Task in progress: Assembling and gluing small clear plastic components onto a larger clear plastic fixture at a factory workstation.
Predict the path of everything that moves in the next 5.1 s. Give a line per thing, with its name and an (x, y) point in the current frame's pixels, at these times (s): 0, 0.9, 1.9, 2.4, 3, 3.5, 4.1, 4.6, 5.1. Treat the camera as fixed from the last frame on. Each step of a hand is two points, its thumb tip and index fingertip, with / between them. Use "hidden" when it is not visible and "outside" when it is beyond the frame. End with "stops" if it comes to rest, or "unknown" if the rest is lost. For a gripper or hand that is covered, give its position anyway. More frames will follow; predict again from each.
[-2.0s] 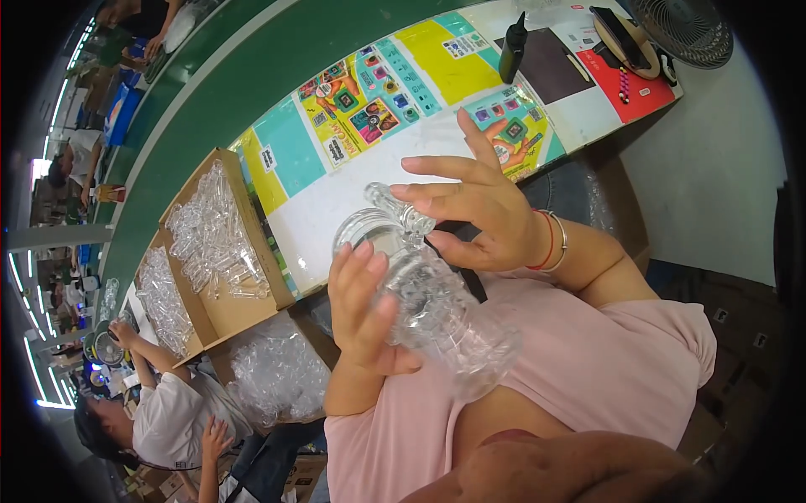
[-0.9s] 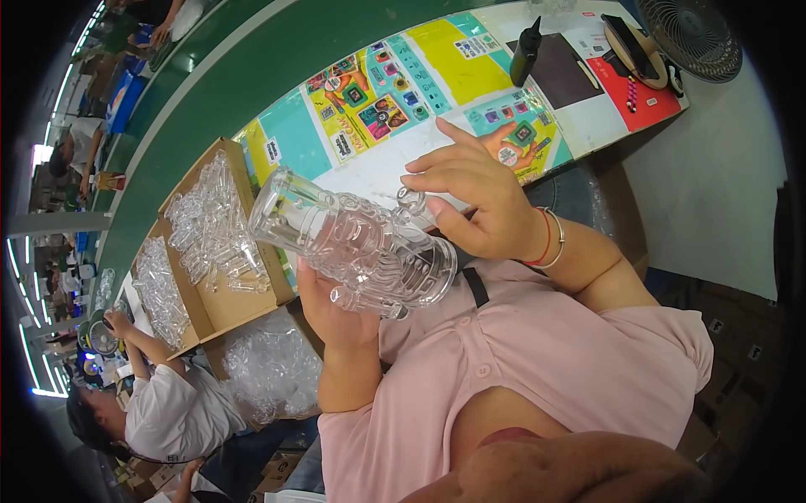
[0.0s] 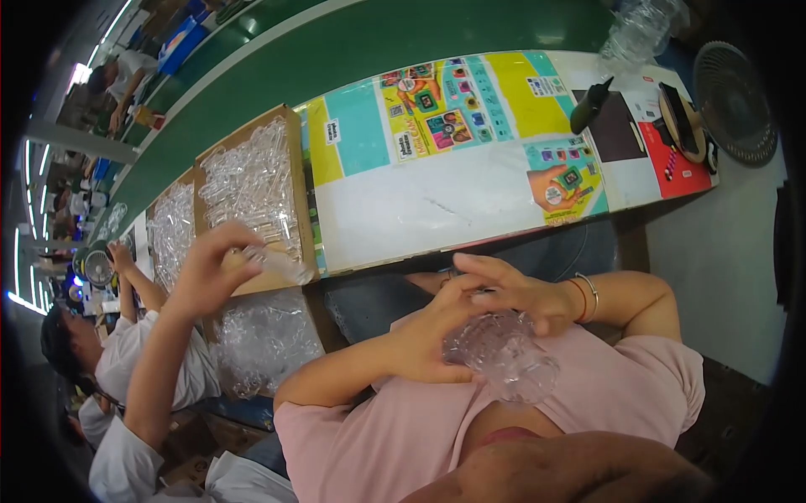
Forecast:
clear plastic fixture with side tubes: (500, 353) (529, 363) (406, 265) (401, 300) (451, 328) (395, 269) (405, 264) (418, 303) (455, 313)
left hand: (474, 377)/(502, 304) (510, 387)/(544, 311) (345, 264)/(408, 220) (327, 300)/(392, 241) (430, 380)/(416, 284) (316, 273)/(368, 220) (330, 254)/(396, 216) (381, 297)/(417, 240) (463, 379)/(449, 308)
right hand: (544, 337)/(468, 305) (555, 344)/(493, 360) (498, 231)/(481, 201) (485, 261)/(465, 242) (476, 259)/(459, 241) (478, 249)/(454, 221) (490, 245)/(463, 215) (480, 251)/(475, 237) (480, 272)/(482, 260)

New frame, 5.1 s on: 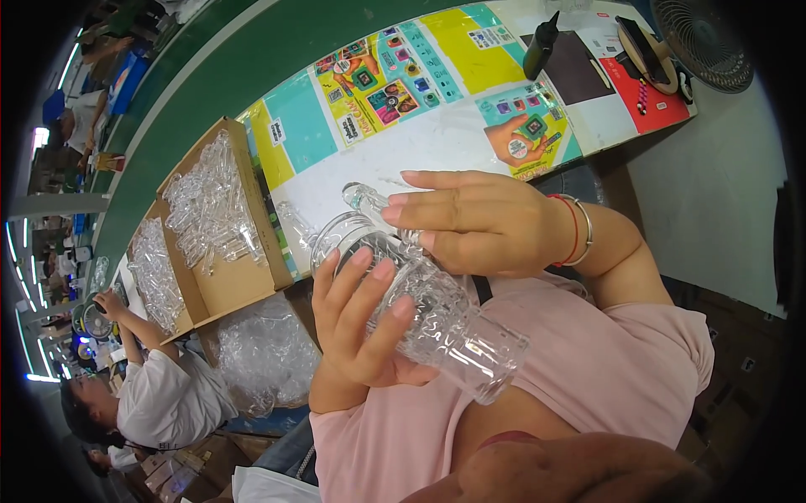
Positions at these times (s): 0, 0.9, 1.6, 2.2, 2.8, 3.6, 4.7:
clear plastic fixture with side tubes: (418, 302) (226, 392) (233, 450) (241, 463) (269, 477) (242, 460) (230, 447)
left hand: (441, 369)/(409, 298) (215, 427)/(193, 390) (226, 479)/(195, 450) (247, 493)/(208, 459) (321, 492)/(253, 482) outside/(216, 464) (229, 484)/(202, 441)
right hand: (440, 251)/(437, 239) (414, 270)/(406, 255) (428, 253)/(433, 237) (308, 445)/(244, 456) (309, 445)/(237, 431) (381, 395)/(342, 403) (425, 256)/(434, 234)

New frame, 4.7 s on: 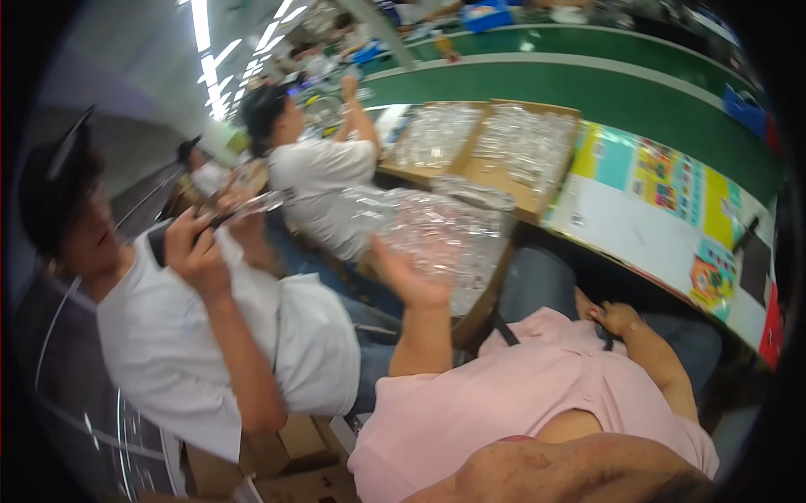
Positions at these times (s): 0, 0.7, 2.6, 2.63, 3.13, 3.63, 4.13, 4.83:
clear plastic fixture with side tubes: (422, 226) (465, 198) hidden hidden hidden hidden hidden hidden
left hand: (372, 239)/(409, 201) (432, 179)/(467, 177) (527, 179)/(522, 161) (521, 179)/(516, 161) (625, 248)/(639, 226) (700, 308)/(717, 306) (720, 331)/(738, 331) (709, 313)/(736, 307)
right hand: (593, 314)/(606, 311) (596, 312)/(604, 314) (591, 318)/(595, 323) (591, 317)/(594, 323) (578, 316)/(578, 318) (675, 409)/(694, 401) (617, 442)/(617, 445) (631, 454)/(632, 455)

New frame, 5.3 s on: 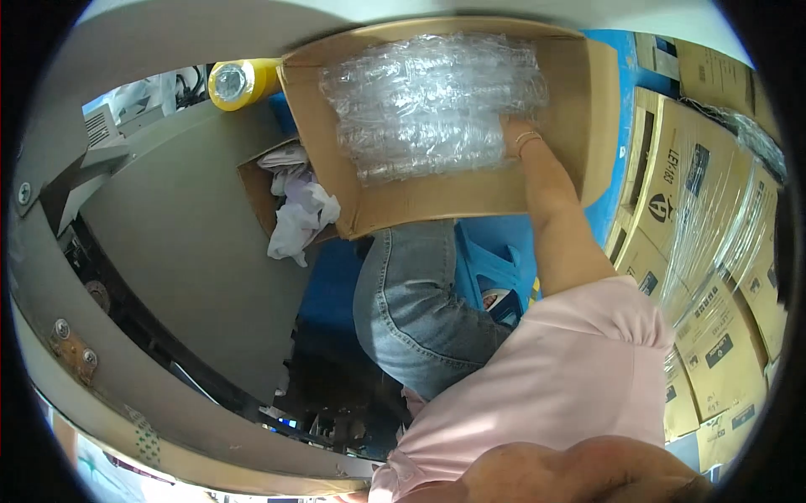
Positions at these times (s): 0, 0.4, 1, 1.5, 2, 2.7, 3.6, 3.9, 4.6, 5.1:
long clear plastic bag: (428, 151) (448, 195) (355, 252) (377, 238) (419, 321) outside outside outside outside (295, 502)
left hand: (349, 439)/(318, 455) (358, 448)/(327, 465) (398, 316)/(378, 292) (424, 332)/(397, 306) (437, 433)/(407, 460) outside outside outside outside outside
right hand: (508, 139)/(505, 113) (471, 204)/(467, 187) (387, 120)/(380, 144) (345, 137)/(359, 135) (431, 145)/(399, 162) outside outside unknown

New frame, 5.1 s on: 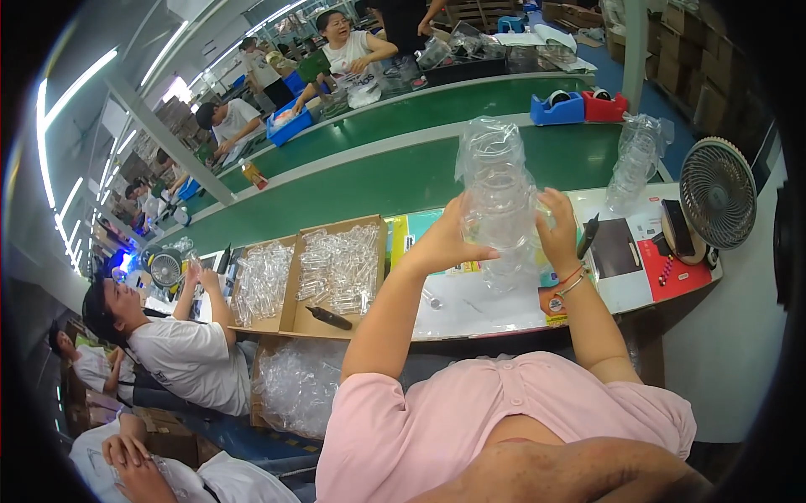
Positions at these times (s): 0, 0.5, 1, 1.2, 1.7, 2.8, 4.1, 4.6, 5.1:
long clear plastic bag: (499, 201) (506, 205) (508, 205) (497, 185) (350, 166) (510, 218) (519, 279) (556, 222) (543, 335)
clear ribbed plastic body: hidden hidden hidden hidden (395, 164) (426, 239) stops
clear ribbed plastic body: hidden hidden (487, 160) (471, 139) (289, 174) (380, 195) (472, 212) (472, 230) (472, 230)
left hand: (494, 255)/(477, 188) (535, 194)/(470, 115) (522, 176)/(485, 139) (507, 153)/(471, 119) (292, 172)/(302, 147) (404, 194)/(376, 162) (477, 199)/(468, 172) (476, 207)/(470, 161) (538, 359)/(564, 294)
right hand: (541, 213)/(543, 196) (544, 205)/(545, 199) (601, 184)/(605, 175) (633, 206)/(643, 190) (629, 229)/(632, 206) (523, 179)/(518, 167) (507, 244)/(505, 228) (611, 162)/(602, 156) (558, 394)/(553, 363)

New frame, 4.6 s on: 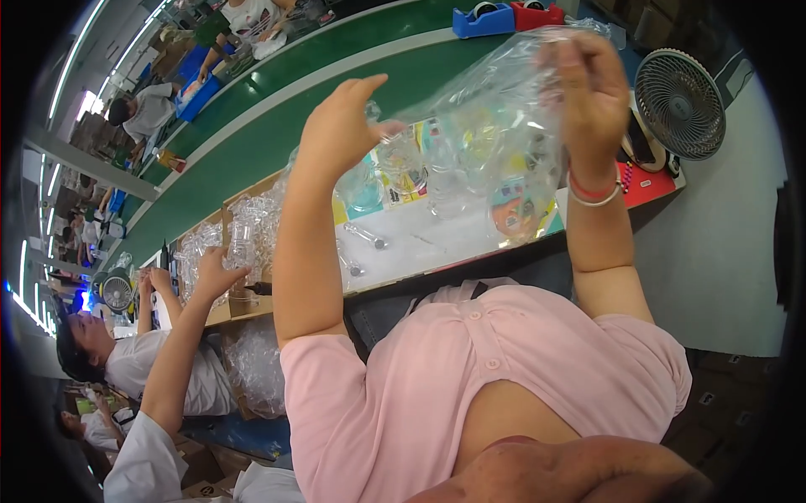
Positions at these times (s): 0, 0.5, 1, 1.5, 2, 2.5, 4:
long clear plastic bag: (497, 132) (506, 269) (442, 241) (387, 341) hidden hidden hidden
left hand: (397, 133)/(381, 83) (505, 295)/(520, 215) (444, 249)/(456, 230) (385, 343)/(376, 325) (338, 365)/(331, 350) (304, 355)/(298, 343) (356, 355)/(346, 353)
right hand: (560, 55)/(547, 49) (540, 342)/(526, 306) (464, 269)/(451, 259) (428, 342)/(401, 330) (461, 301)/(459, 287) (460, 254)/(457, 243) (449, 285)/(461, 279)

